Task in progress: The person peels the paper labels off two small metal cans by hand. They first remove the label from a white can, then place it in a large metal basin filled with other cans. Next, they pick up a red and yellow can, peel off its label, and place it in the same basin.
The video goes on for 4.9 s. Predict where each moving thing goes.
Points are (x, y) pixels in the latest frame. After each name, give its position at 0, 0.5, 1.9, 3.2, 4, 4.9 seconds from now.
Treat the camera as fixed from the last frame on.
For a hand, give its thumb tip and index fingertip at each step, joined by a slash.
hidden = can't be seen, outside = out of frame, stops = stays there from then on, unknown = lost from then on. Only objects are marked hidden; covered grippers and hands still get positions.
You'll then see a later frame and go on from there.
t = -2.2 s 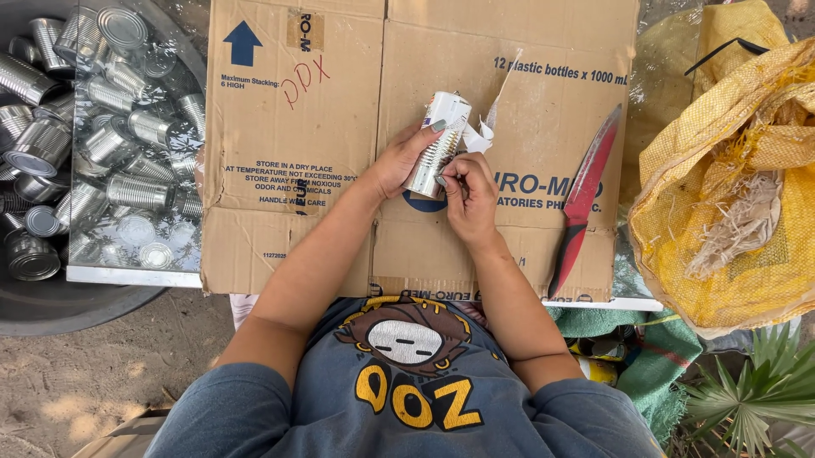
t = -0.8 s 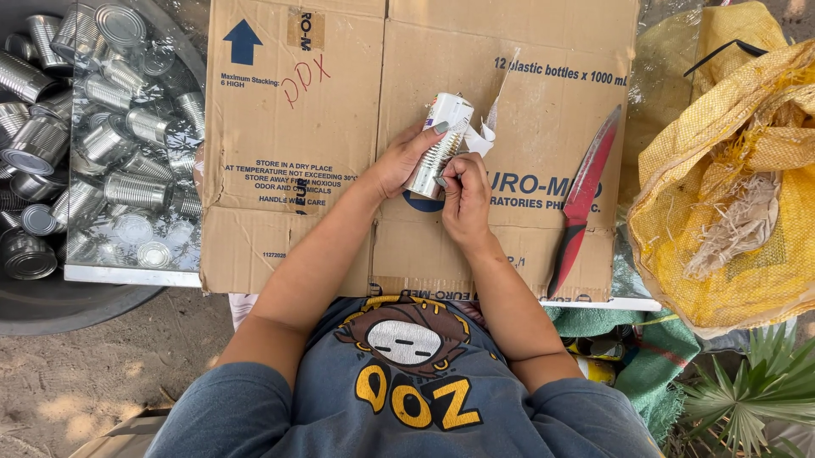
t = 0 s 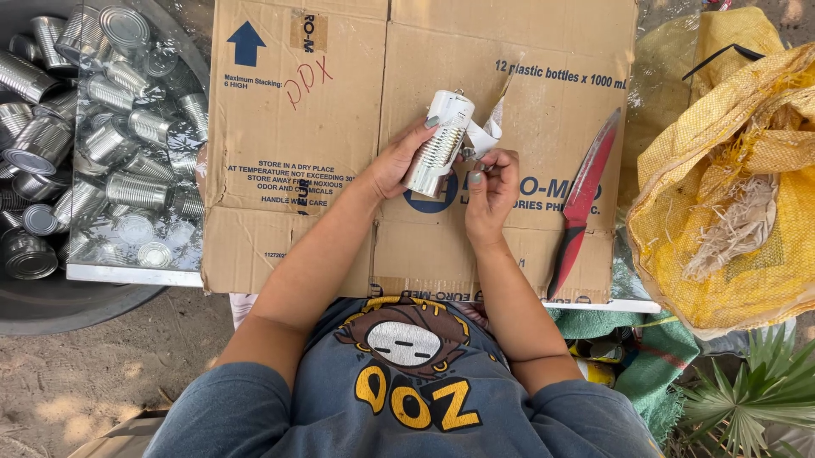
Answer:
tall ribbed metal can: (439, 144) (438, 152) (438, 174) (434, 189) (433, 185) (431, 179)
white printed paper label: (481, 132) (476, 136) (466, 146) (476, 165) (466, 170) (477, 153)
left hand: (439, 121)/(453, 122) (440, 138)/(447, 123) (445, 148)/(451, 143) (457, 191)/(462, 138) (453, 181)/(455, 143) (445, 164)/(458, 132)
right hand: (478, 169)/(484, 163) (487, 162)/(481, 166) (472, 161)/(477, 154) (468, 160)/(476, 175) (481, 161)/(472, 150) (494, 148)/(494, 155)

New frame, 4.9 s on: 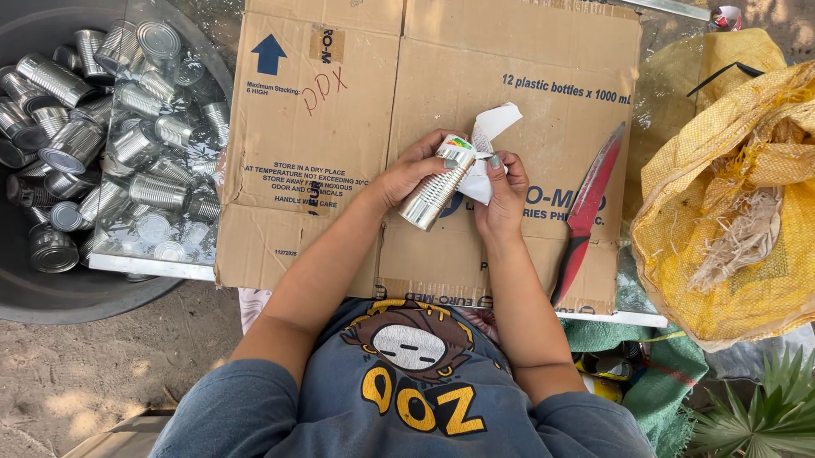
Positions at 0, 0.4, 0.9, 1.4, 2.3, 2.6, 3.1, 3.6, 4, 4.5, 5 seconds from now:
tall ribbed metal can: (437, 183) (435, 182) (430, 173) (438, 174) (456, 188) (455, 188) (447, 188) (445, 190) (443, 192) stops
white printed paper label: (483, 160) (481, 163) (495, 156) (484, 165) (492, 167) (488, 170) (485, 174) (483, 182) (484, 187) (484, 181) (472, 200)
left hand: (451, 168)/(465, 139) (452, 174)/(460, 134) (437, 150)/(444, 131) (444, 147)/(454, 134) (465, 185)/(462, 139) (462, 182)/(464, 140) (465, 190)/(463, 144) (462, 190)/(463, 147) (459, 196)/(466, 151) (456, 189)/(463, 148) (455, 189)/(465, 146)
right hand: (499, 156)/(499, 163) (513, 157)/(506, 166) (496, 152)/(524, 141) (473, 161)/(478, 173) (490, 174)/(495, 174) (489, 172)/(494, 184) (467, 168)/(497, 161) (477, 167)/(501, 167) (478, 173)/(504, 172) (479, 171)/(503, 162) (467, 174)/(479, 190)

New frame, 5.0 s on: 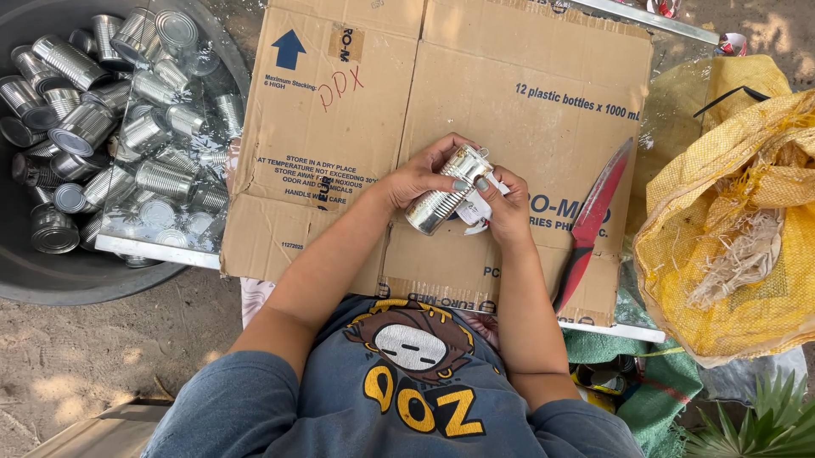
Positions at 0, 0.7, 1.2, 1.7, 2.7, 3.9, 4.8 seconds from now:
tall ribbed metal can: (447, 190) (441, 196) (447, 185) (451, 185) (449, 169) (440, 160) (459, 148)
white printed paper label: (479, 204) (480, 214) (477, 198) (486, 204) (492, 186) (497, 192) (497, 199)
left hand: (465, 192)/(475, 151) (449, 200)/(474, 163) (455, 179)/(470, 151) (455, 173)/(471, 154) (443, 145)/(460, 136) (440, 140)/(454, 121) (445, 134)/(458, 118)
right hand: (475, 178)/(486, 195) (478, 195)/(491, 208) (483, 171)/(488, 181) (492, 179)/(500, 185) (506, 175)/(516, 157) (514, 161)/(503, 158) (511, 189)/(509, 185)

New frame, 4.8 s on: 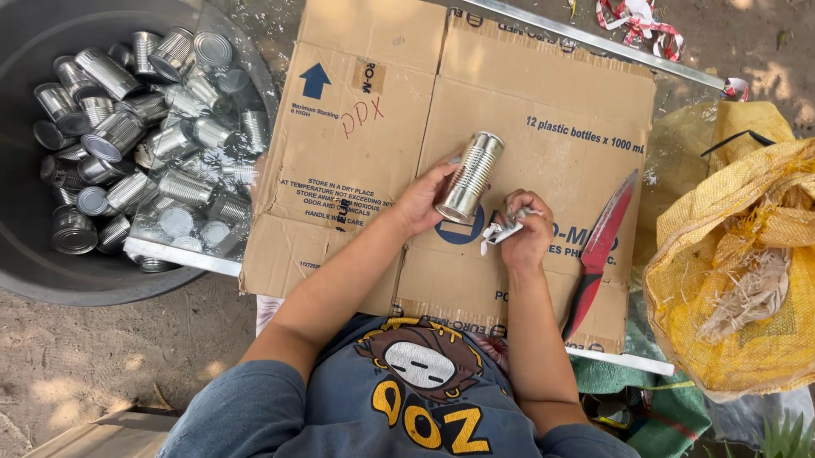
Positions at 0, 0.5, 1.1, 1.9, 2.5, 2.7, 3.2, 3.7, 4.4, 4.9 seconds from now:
tall ribbed metal can: (470, 177) (467, 193) (467, 190) (463, 189) (366, 168) (239, 198) (9, 230) (9, 230) (9, 230) hidden
white printed paper label: (504, 226) (499, 217) (558, 179) (661, 143) stops
large dark gray basin of cans: (115, 137) (115, 137) (115, 137) (115, 137) (115, 137) (115, 137) (115, 137) (123, 164) (66, 193) (64, 239)
left hand: (458, 163)/(471, 149) (471, 203)/(460, 160) (467, 196)/(459, 158) (465, 196)/(452, 156) (357, 198)/(338, 163) (234, 230)/(211, 196) outside (164, 290)/(145, 323) (165, 302)/(156, 338) (247, 331)/(211, 342)
right hand: (519, 218)/(517, 214) (506, 201)/(513, 161) (560, 177)/(573, 173) (545, 171)/(546, 160) (393, 211)/(392, 173) (279, 234)/(264, 197) (99, 205)/(48, 160) (321, 237)/(319, 228) (350, 249)/(354, 239) (412, 223)/(418, 197)

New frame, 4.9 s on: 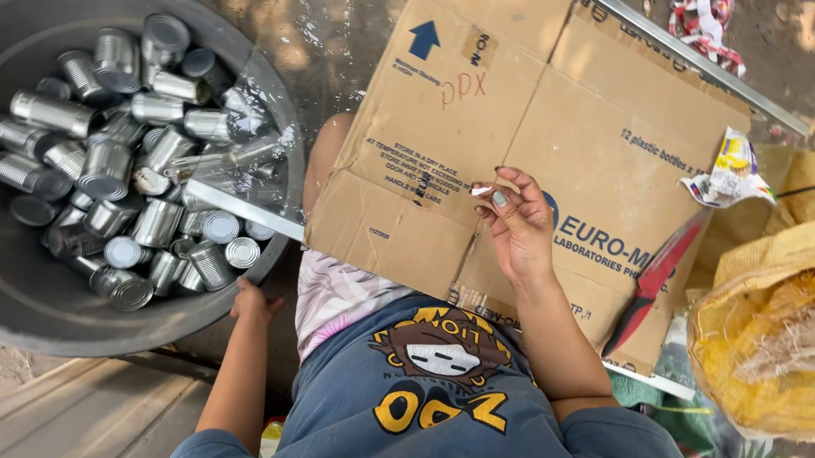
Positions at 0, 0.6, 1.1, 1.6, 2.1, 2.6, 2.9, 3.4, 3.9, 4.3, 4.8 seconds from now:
large dark gray basin of cans: (117, 165) (115, 126) stops
small red and yellow can: hidden hidden (559, 386) (559, 386) (559, 386) (559, 386) (559, 386) (559, 386) (580, 395) (618, 380) (614, 90)
left hand: (278, 283)/(241, 289) (671, 237)/(677, 216) (754, 168)/(738, 176) (744, 75)/(745, 87) (756, 112)/(767, 103) (804, 163)/(813, 157) (711, 401)/(725, 415) (627, 401)/(594, 390) (638, 401)/(606, 393) (647, 376)/(626, 369) (615, 108)/(611, 60)
right hand: (496, 195)/(503, 170) (614, 247)/(710, 249) (686, 284)/(737, 279) (670, 297)/(682, 290) (662, 283)/(670, 280) (668, 320)/(679, 314) (648, 397)/(661, 392) (544, 417)/(545, 418) (566, 405)/(554, 404) (618, 374)/(634, 388) (653, 87)/(692, 72)

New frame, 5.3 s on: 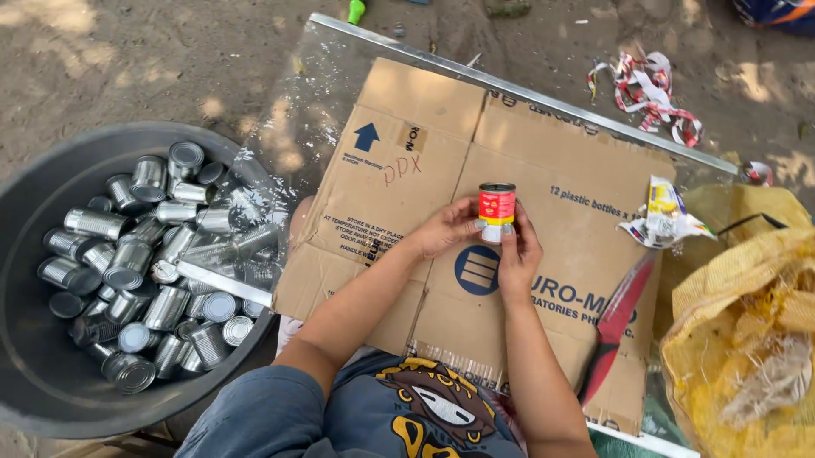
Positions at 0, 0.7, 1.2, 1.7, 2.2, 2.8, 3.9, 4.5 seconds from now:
small red and yellow can: (495, 211) (497, 236) (493, 231) (487, 231) (486, 232) (487, 232) (496, 237) (495, 237)
left hand: (484, 225)/(488, 200) (490, 240)/(497, 226) (484, 231)/(493, 221) (488, 237)/(494, 221) (487, 237)/(491, 222) (489, 241)/(491, 227) (485, 257)/(501, 219) (480, 256)/(498, 219)
right hand: (505, 226)/(517, 206) (514, 251)/(518, 231) (504, 254)/(510, 236) (492, 254)/(502, 234) (495, 254)/(498, 242) (500, 249)/(499, 244) (513, 248)/(528, 249) (518, 245)/(525, 251)

